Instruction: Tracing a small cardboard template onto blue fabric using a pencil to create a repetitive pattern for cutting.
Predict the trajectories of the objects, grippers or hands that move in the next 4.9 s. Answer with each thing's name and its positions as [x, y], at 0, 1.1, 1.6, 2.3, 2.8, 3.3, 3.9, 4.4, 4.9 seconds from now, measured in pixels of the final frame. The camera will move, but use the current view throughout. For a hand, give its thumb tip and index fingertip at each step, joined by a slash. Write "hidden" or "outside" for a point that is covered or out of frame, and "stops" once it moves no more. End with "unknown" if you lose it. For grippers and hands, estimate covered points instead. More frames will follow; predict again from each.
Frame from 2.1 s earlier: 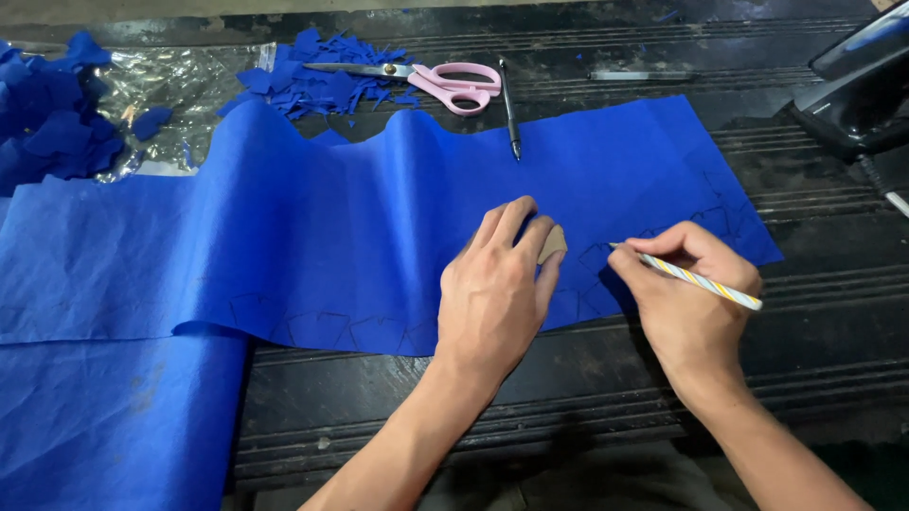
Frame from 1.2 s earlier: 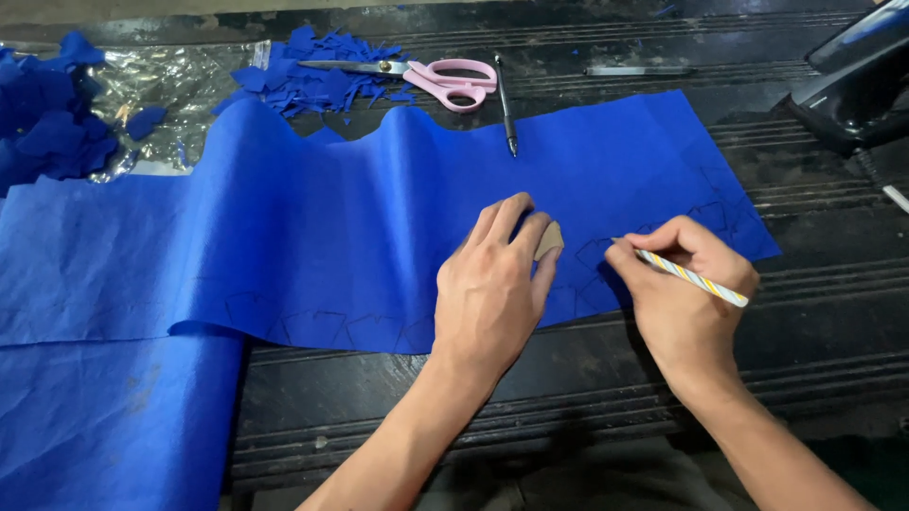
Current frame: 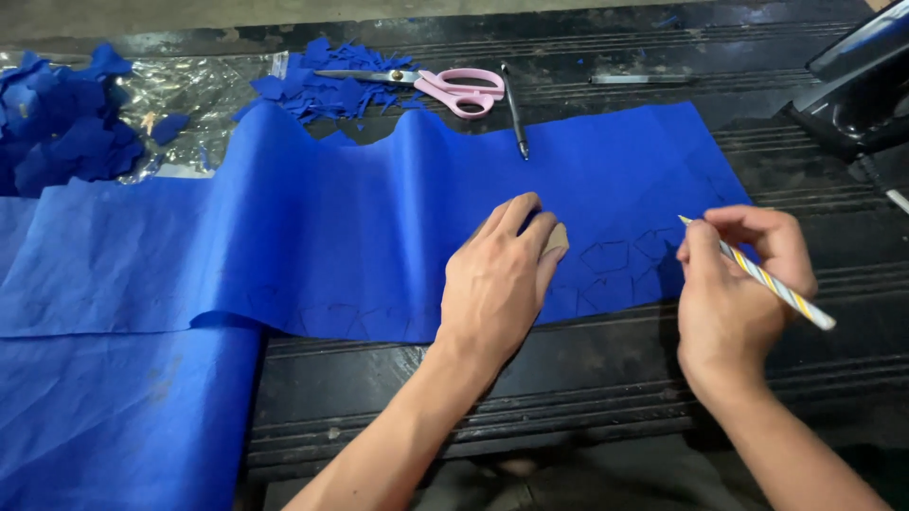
left hand: [560, 241]/[549, 239] [580, 274]/[572, 255] [577, 267]/[571, 254] [559, 256]/[569, 246] [563, 257]/[570, 247] [559, 262]/[564, 250] [557, 258]/[565, 249] [559, 260]/[567, 248] [550, 264]/[567, 260]
right hand: [699, 227]/[713, 222] [614, 223]/[613, 226] [645, 210]/[643, 204] [643, 211]/[641, 206] [642, 210]/[642, 207] [639, 211]/[639, 209] [629, 217]/[630, 215] [625, 228]/[627, 224] [604, 256]/[609, 252]

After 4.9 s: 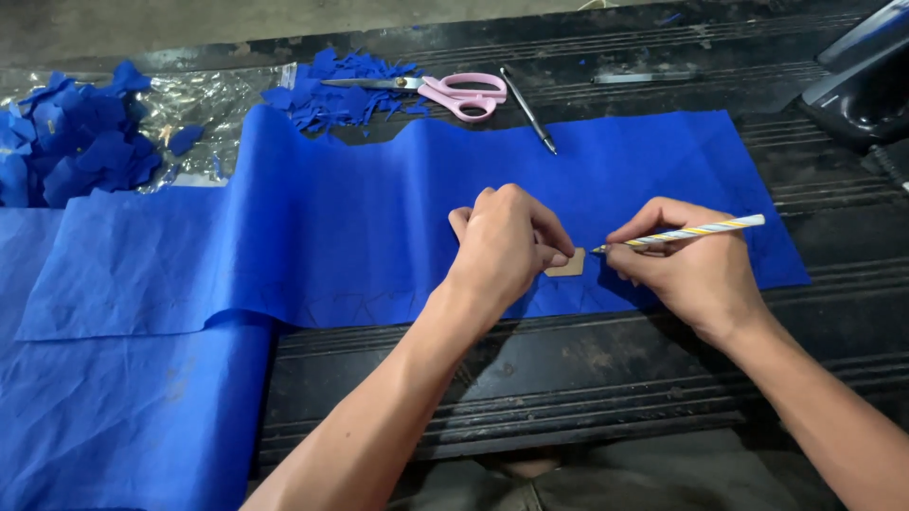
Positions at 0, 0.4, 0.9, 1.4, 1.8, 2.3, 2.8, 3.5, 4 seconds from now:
right hand: [607, 253]/[611, 248] [603, 254]/[607, 252] [599, 266]/[614, 272] [599, 255]/[614, 262] [601, 262]/[612, 270] stops

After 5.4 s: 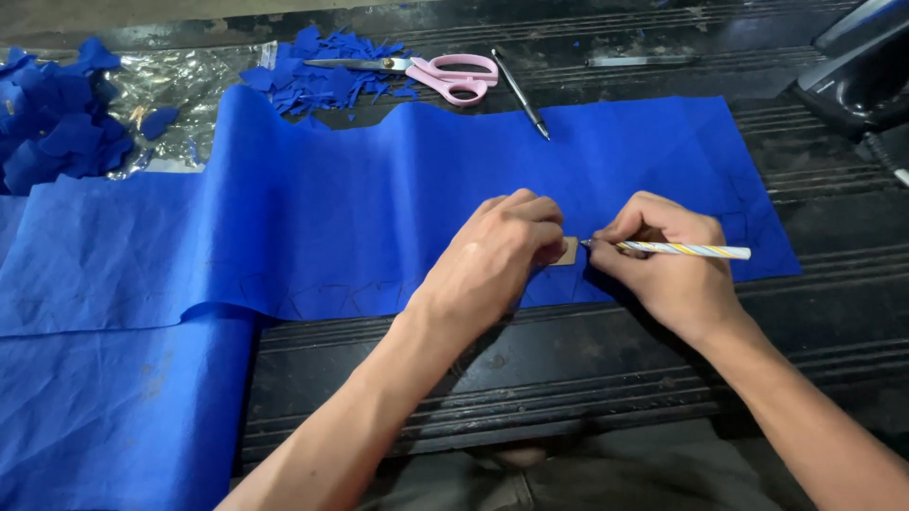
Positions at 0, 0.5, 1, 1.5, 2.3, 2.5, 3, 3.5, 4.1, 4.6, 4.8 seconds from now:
left hand: [556, 236]/[541, 263] [530, 255]/[548, 243] [555, 253]/[540, 246] [557, 253]/[544, 248] [554, 252]/[545, 249] [555, 249]/[548, 246] [553, 255]/[546, 252] [554, 254]/[546, 252] [558, 260]/[547, 272] [560, 284]/[558, 261] [558, 285]/[556, 264]
right hand: [590, 243]/[609, 242] [561, 272]/[572, 275] [558, 272]/[578, 270] [552, 275]/[569, 271] [577, 268]/[594, 271] [548, 278]/[565, 272] [546, 274]/[564, 272] [549, 275]/[566, 271] [620, 221]/[626, 215] [560, 243]/[576, 234] [560, 243]/[579, 237]

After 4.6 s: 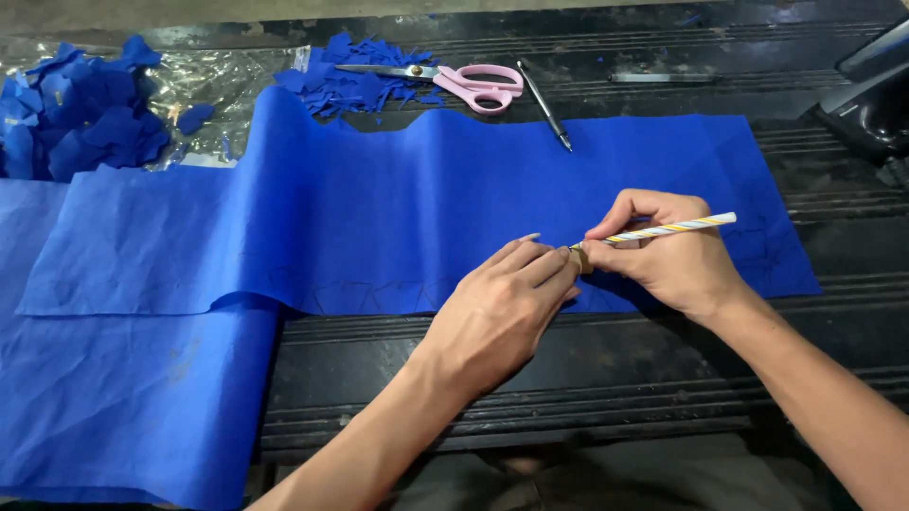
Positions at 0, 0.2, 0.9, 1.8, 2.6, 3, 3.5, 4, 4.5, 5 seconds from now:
left hand: [581, 290]/[580, 267] [579, 291]/[579, 270] [578, 284]/[580, 270] [579, 285]/[567, 286] [576, 284]/[580, 272] [575, 285]/[569, 285] stops
right hand: [581, 251]/[597, 242] [580, 251]/[600, 245] [577, 252]/[602, 249] [576, 252]/[602, 244] [578, 250]/[599, 241] [575, 246]/[597, 239] [587, 249]/[616, 241] [584, 249]/[605, 242] [591, 250]/[614, 241] [608, 247]/[629, 241]

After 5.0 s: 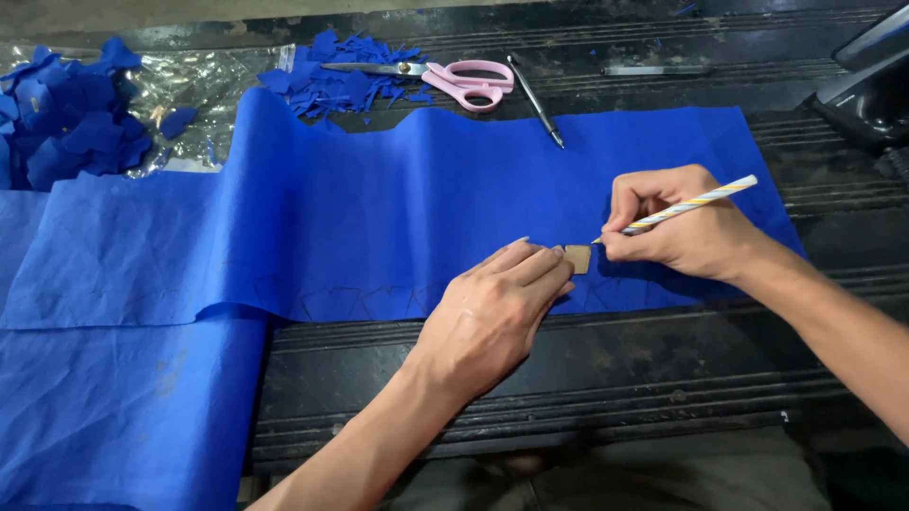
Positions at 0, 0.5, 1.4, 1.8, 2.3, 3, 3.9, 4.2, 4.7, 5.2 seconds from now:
left hand: [571, 283]/[559, 291] [569, 284]/[558, 290] [556, 259]/[569, 264] [561, 249]/[577, 252] [558, 237]/[567, 251] [558, 228]/[569, 245] [557, 234]/[567, 252] [557, 235]/[569, 254] [559, 231]/[568, 248] [561, 245]/[568, 260]
right hand: [602, 246]/[623, 240] [600, 246]/[616, 244] [657, 258]/[668, 264] [562, 278]/[573, 280] [549, 281]/[560, 292] [553, 268]/[557, 287] [550, 284]/[564, 296] [551, 281]/[566, 294] [550, 275]/[559, 286] [680, 213]/[695, 215]

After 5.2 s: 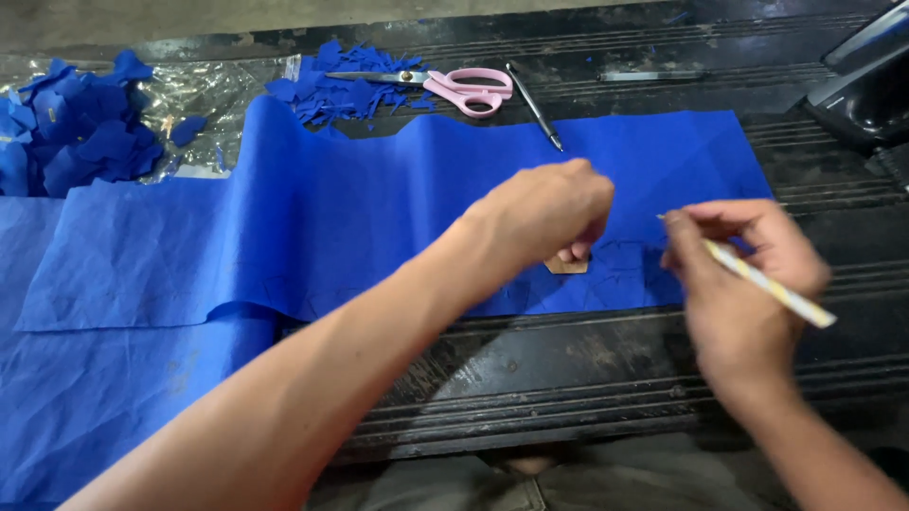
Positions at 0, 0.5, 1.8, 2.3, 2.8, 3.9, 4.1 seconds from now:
left hand: [560, 245]/[568, 259] [568, 296]/[575, 278] [580, 284]/[574, 280] [575, 291]/[573, 272] [576, 293]/[575, 271] [581, 289]/[575, 267] [560, 263]/[544, 230]
right hand: [675, 211]/[689, 212] [612, 213]/[616, 198] [558, 239]/[574, 230] [556, 250]/[560, 230] [568, 239]/[568, 219] [581, 207]/[585, 193] [621, 181]/[631, 174]

